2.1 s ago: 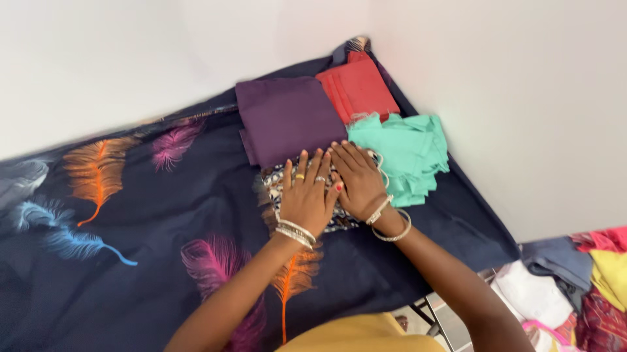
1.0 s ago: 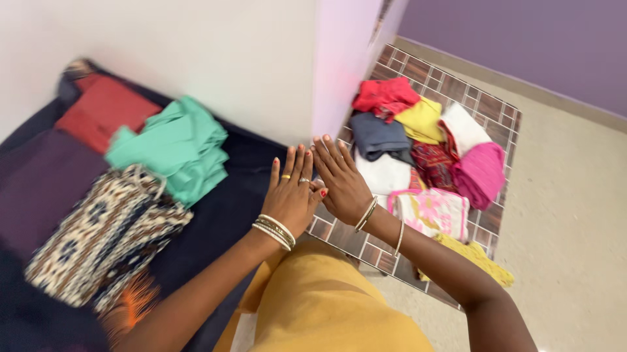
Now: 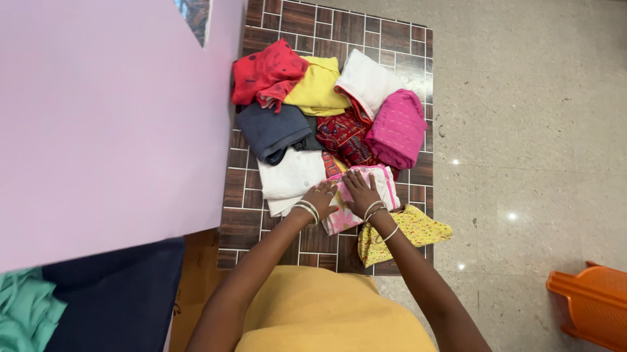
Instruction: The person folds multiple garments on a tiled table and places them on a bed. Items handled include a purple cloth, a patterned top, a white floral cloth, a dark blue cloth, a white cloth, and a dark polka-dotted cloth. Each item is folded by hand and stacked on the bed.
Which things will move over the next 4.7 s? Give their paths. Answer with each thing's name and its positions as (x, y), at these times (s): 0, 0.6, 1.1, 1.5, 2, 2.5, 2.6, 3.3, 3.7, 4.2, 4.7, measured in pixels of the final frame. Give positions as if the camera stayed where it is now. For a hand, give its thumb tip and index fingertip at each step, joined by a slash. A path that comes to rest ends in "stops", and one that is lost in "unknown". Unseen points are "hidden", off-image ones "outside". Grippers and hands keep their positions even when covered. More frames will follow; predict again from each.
white cloth with pink flowers: (361, 198) (370, 205) (296, 179) (294, 187) (302, 181) (303, 185) (306, 181) (306, 178) (307, 180) stops
left hand: (337, 209)/(335, 183) (332, 201)/(332, 182) (295, 186)/(294, 180) (284, 194)/(281, 187) (286, 186)/(255, 168) (279, 204)/(278, 178) (265, 201)/(262, 176) (244, 194)/(239, 193) (264, 197)/(247, 176) (284, 207)/(266, 174) (285, 208)/(267, 174)
right hand: (346, 203)/(344, 174) (363, 212)/(355, 190) (294, 207)/(301, 178) (316, 192)/(309, 181) (347, 178)/(348, 178) (330, 186)/(332, 178) (341, 184)/(343, 174) (322, 190)/(323, 168) (318, 187)/(326, 161) (306, 182)/(313, 152) (285, 208)/(287, 180)

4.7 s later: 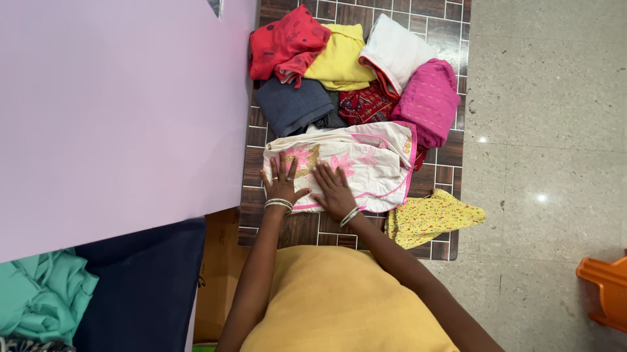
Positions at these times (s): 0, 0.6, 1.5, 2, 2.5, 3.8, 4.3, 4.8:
white cloth with pink flowers: (340, 166) (337, 170) (356, 169) (360, 171) (362, 173) (360, 171) (358, 169) (355, 168)
left hand: (310, 193)/(296, 158) (278, 186)/(264, 172) (337, 196)/(332, 165) (334, 209)/(330, 168) (330, 193)/(307, 173) (359, 205)/(352, 168) (357, 205)/(347, 164) (347, 194)/(325, 172)
right hand: (311, 194)/(316, 167) (315, 197)/(322, 169) (352, 176)/(357, 159) (334, 177)/(341, 150) (333, 194)/(343, 171) (350, 175)/(356, 149) (348, 157)/(351, 132) (345, 154)/(352, 125)

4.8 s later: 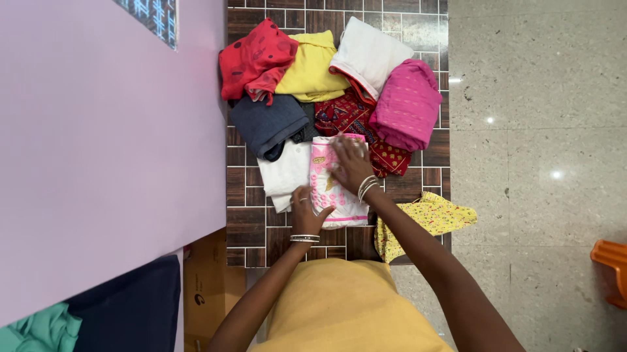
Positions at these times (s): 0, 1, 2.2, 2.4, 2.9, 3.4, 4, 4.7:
white cloth with pink flowers: (339, 182) (303, 200) outside outside hidden outside outside outside
left hand: (333, 209)/(310, 187) (283, 213)/(256, 192) outside outside outside outside outside outside
right hand: (327, 169)/(331, 140) (328, 191)/(336, 174) outside/(237, 322) outside outside outside outside outside

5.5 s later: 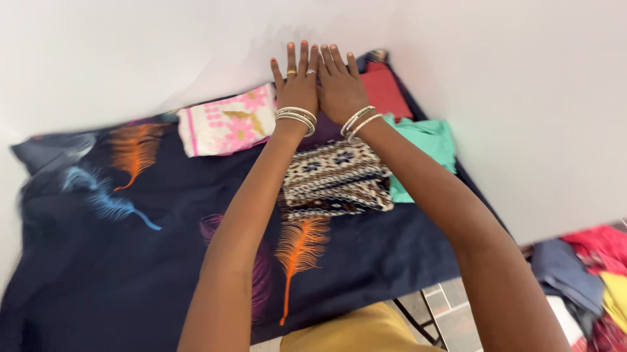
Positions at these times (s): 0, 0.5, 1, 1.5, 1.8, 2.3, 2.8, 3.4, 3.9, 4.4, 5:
dark blue-grey cloth: (566, 274) (566, 274) (566, 274) (566, 274) (570, 261) (577, 272) (573, 284) (567, 279) (595, 318) (589, 328) (588, 328)
left hand: (311, 82)/(313, 47) (431, 167)/(443, 137) (502, 294)/(526, 251) (555, 301)/(593, 279) (554, 297)/(577, 271) (591, 279)/(565, 258) (540, 255)/(528, 275) (550, 262)/(523, 267) (553, 267)/(530, 255) (569, 307)/(589, 286) (500, 255)/(487, 251)
right hand: (315, 87)/(320, 54) (440, 179)/(456, 143) (503, 286)/(530, 251) (570, 298)/(603, 281) (578, 282)/(613, 281) (599, 284)/(615, 277) (562, 299)/(585, 280) (576, 283)/(603, 272) outside outside outside

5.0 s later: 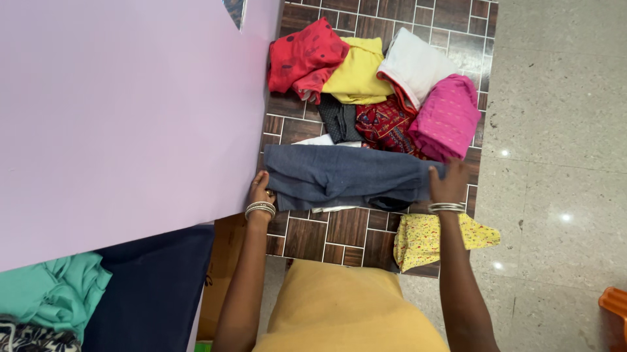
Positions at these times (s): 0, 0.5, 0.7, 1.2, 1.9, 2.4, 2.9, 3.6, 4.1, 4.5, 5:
dark blue-grey cloth: (351, 176) (352, 176) (351, 176) (356, 177) (357, 181) (358, 186) (351, 183) (380, 180) (383, 181) (383, 186) (384, 190)
left hand: (267, 174)/(263, 171) (287, 178)/(263, 165) (287, 180)/(264, 167) (289, 182)/(268, 166) (291, 171)/(270, 163) (288, 183)/(269, 168) (283, 182)/(270, 172) (356, 184)/(353, 164) (346, 207)/(342, 168) (355, 204)/(348, 178) (348, 188)/(321, 168)
right hand: (429, 168)/(448, 156) (297, 191)/(306, 160) (362, 181)/(376, 156) (301, 192)/(311, 161) (313, 180)/(330, 155) (371, 187)/(389, 165) (316, 193)/(332, 165) (377, 172)/(392, 158) (346, 184)/(364, 159) (359, 168)/(376, 151) (375, 169)/(389, 156)

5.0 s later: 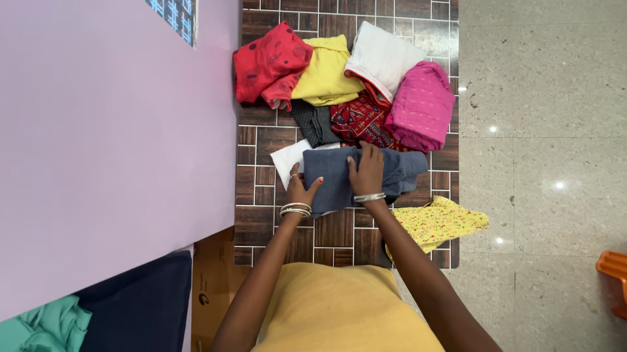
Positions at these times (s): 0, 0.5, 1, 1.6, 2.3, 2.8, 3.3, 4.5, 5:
dark blue-grey cloth: (359, 177) (356, 180) (327, 185) (348, 188) (346, 182) (347, 196) (306, 220) outside outside
left hand: (324, 180)/(295, 163) (319, 180)/(303, 173) (308, 186)/(285, 167) (363, 191)/(352, 162) (347, 193)/(341, 157) (338, 199)/(318, 184) (282, 229)/(268, 203) outside outside
right hand: (347, 157)/(359, 143) (317, 180)/(333, 153) (355, 165)/(362, 153) (373, 164)/(372, 165) (353, 169)/(376, 150) (367, 185)/(373, 182) (340, 202)/(344, 185) outside outside

